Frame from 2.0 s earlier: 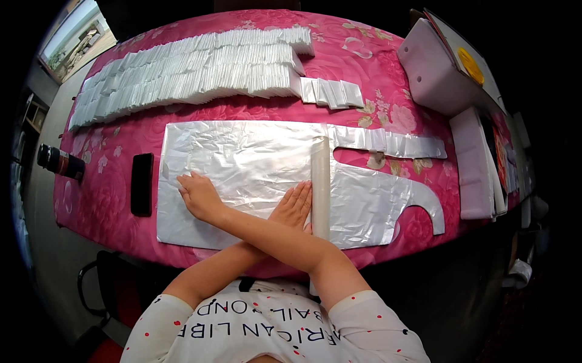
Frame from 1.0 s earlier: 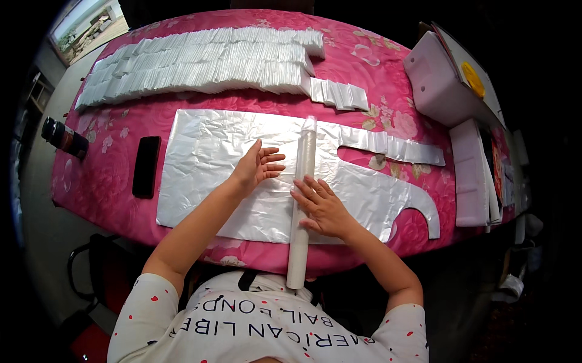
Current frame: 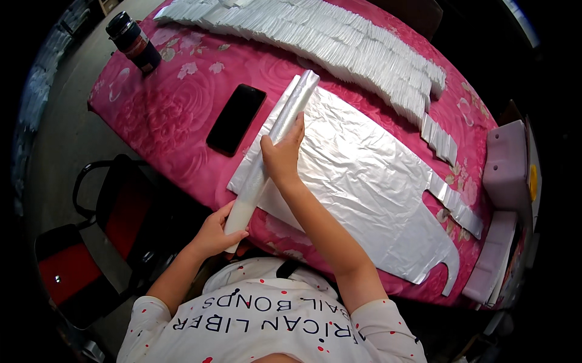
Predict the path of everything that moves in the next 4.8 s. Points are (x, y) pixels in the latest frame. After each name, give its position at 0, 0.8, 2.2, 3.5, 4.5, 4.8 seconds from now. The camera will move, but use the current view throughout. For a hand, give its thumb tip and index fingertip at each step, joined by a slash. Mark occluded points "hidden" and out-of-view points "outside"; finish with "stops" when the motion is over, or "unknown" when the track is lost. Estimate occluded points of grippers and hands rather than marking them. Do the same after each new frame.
off-white plastic pipe: (267, 165) (304, 217) (336, 223) (363, 228) (378, 158) (378, 158)
thin white plastic bag: (280, 138) (337, 201) (355, 197) (347, 197) (347, 206) (344, 210)
left hand: (246, 235)/(242, 203) (265, 248)/(269, 253) (323, 223)/(336, 207) (307, 265)/(332, 241) (306, 261)/(331, 250) (313, 246)/(339, 222)
right hand: (268, 136)/(304, 111) (391, 161)/(394, 157) (401, 169)/(397, 173) (366, 241)/(369, 223) (343, 244)/(337, 227) (341, 239)/(341, 222)

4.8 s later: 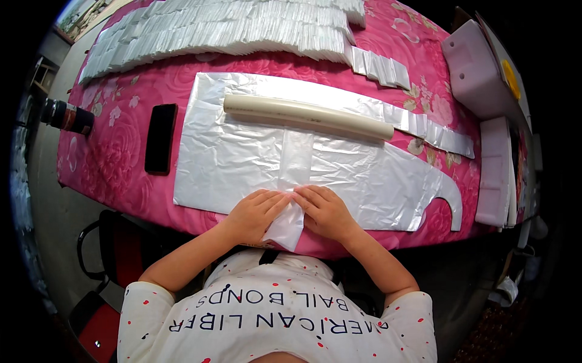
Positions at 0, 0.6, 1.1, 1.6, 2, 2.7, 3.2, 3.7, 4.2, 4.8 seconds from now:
thin white plastic bag: (294, 181) (293, 187) (293, 188) (298, 169) (299, 167) (298, 166) (299, 185) (300, 180) (304, 183) (272, 193)
left hand: (276, 229)/(291, 197) (275, 224)/(289, 201) (274, 223)/(289, 198) (290, 200)/(291, 166) (304, 207)/(296, 168) (284, 188)/(294, 168) (281, 207)/(288, 183) (288, 186)/(286, 152) (310, 210)/(299, 163) (239, 241)/(246, 242)
right hand: (305, 212)/(295, 195) (309, 212)/(300, 202) (306, 211)/(297, 201) (305, 173)/(308, 187) (303, 180)/(309, 185) (316, 178)/(301, 163) (311, 202)/(306, 196) (306, 182)/(309, 193) (303, 194)/(313, 193) (246, 198)/(252, 167)

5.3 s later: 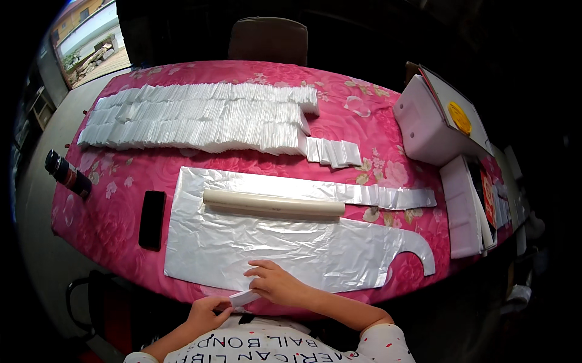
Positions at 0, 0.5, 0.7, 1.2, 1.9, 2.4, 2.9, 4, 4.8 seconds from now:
off-white plastic pipe: (274, 204) (274, 204) (274, 204) (267, 240) (318, 255) (323, 256) (317, 255) (320, 260) (320, 260)
thin white plastic bag: (243, 298) (354, 154) stops
thin white plastic bag: hidden hidden hidden (297, 230) (329, 246) (347, 259) (264, 253) (283, 232) (331, 188)
left hand: (231, 310)/(230, 302) (236, 300)/(237, 290) (234, 295)/(236, 286) (281, 279)/(280, 246) (327, 300)/(330, 273) (326, 272)/(329, 268) (197, 248)/(198, 248) (308, 268)/(309, 241) (309, 268)/(310, 243)
right hand: (255, 290)/(254, 288) (358, 158)/(362, 156) (348, 163)/(357, 153) (303, 283)/(303, 263) (421, 253)/(424, 249) (321, 290)/(324, 284) (312, 314)/(327, 310) (330, 191)/(320, 194) (325, 174)/(315, 159)

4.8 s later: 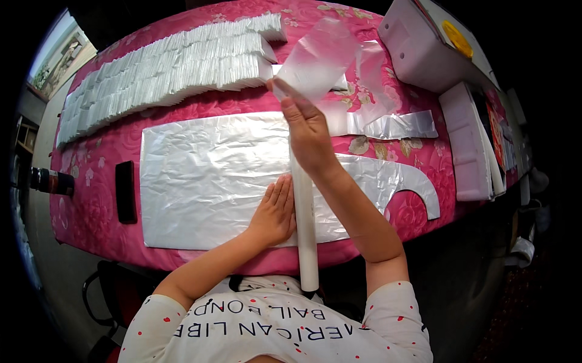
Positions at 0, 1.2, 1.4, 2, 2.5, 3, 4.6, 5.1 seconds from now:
off-white plastic pipe: (305, 204) (305, 204) (305, 204) (224, 215) (172, 212) (157, 224) (217, 250) (230, 258)
thin white plastic bag: (305, 118) (301, 163) (299, 165) (228, 184) (178, 177) (173, 182) (241, 208) (276, 192)
left hand: (293, 214)/(291, 185) (264, 127)/(283, 135) (261, 124)/(284, 134) (163, 197)/(183, 189) (172, 267)/(155, 249) (154, 283)/(176, 257) (203, 288)/(209, 282) (206, 278)/(208, 254)
right hand: (283, 100)/(272, 84) (391, 140)/(394, 132) (374, 170)/(393, 145) (207, 261)/(188, 238) (161, 216)/(148, 195) (141, 188)/(149, 174) (269, 144)/(271, 147) (304, 130)/(304, 132)

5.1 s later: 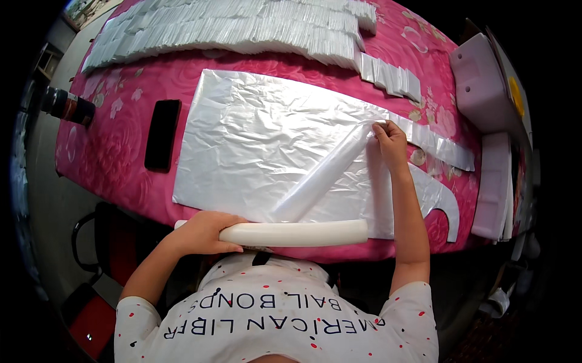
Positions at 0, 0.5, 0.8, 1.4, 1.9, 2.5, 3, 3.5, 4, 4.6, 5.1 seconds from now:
off-white plastic pipe: (273, 234) (300, 197) (298, 200) (390, 144) (320, 168) (332, 123) stops
thin white plastic bag: (323, 175) (314, 169) (311, 164) (310, 167) (304, 178) (304, 188) (303, 191) (309, 168) (309, 163) (311, 165) (302, 189)
left hand: (241, 252)/(247, 225) (284, 248)/(299, 221) (286, 258)/(299, 226) (283, 254)/(302, 222) (289, 249)/(306, 228) (280, 249)/(296, 240) (290, 231)/(303, 200) (307, 216)/(308, 176) (305, 210)/(307, 173) (295, 189)/(308, 172) (281, 217)/(299, 198)
right hand: (375, 125)/(373, 126) (348, 118)/(348, 116) (313, 191)/(315, 163) (392, 176)/(402, 156) (330, 179)/(323, 157) (324, 201)/(304, 184) (316, 214)/(308, 202) (317, 180)/(318, 191) (315, 188)/(311, 166) (329, 181)/(315, 163) (315, 204)/(310, 197)

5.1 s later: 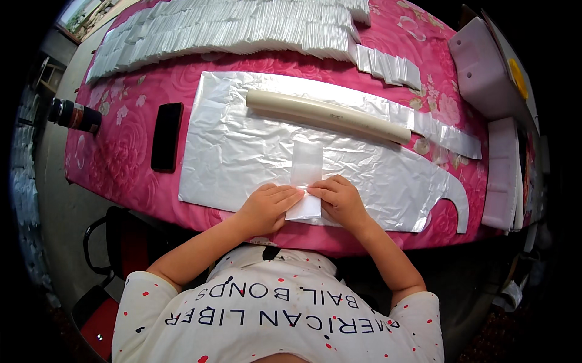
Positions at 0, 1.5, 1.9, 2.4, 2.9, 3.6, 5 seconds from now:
thin white plastic bag: (306, 183) (310, 165) (266, 197) (260, 219) (417, 84) hidden hidden
small bunch of folded white bags: (387, 66) (387, 66) (387, 66) (387, 66) (387, 66) (377, 74) (333, 183)
left hand: (285, 211)/(301, 192) (310, 197)/(298, 152) (242, 236)/(249, 240) (258, 226)/(259, 214) (379, 71)/(361, 63) (383, 63)/(377, 72) (335, 208)/(329, 155)
right hand: (318, 197)/(312, 190) (317, 179)/(323, 163) (241, 211)/(243, 178) (276, 213)/(273, 209) (421, 80)/(423, 78) (381, 66)/(386, 65) (322, 197)/(345, 148)

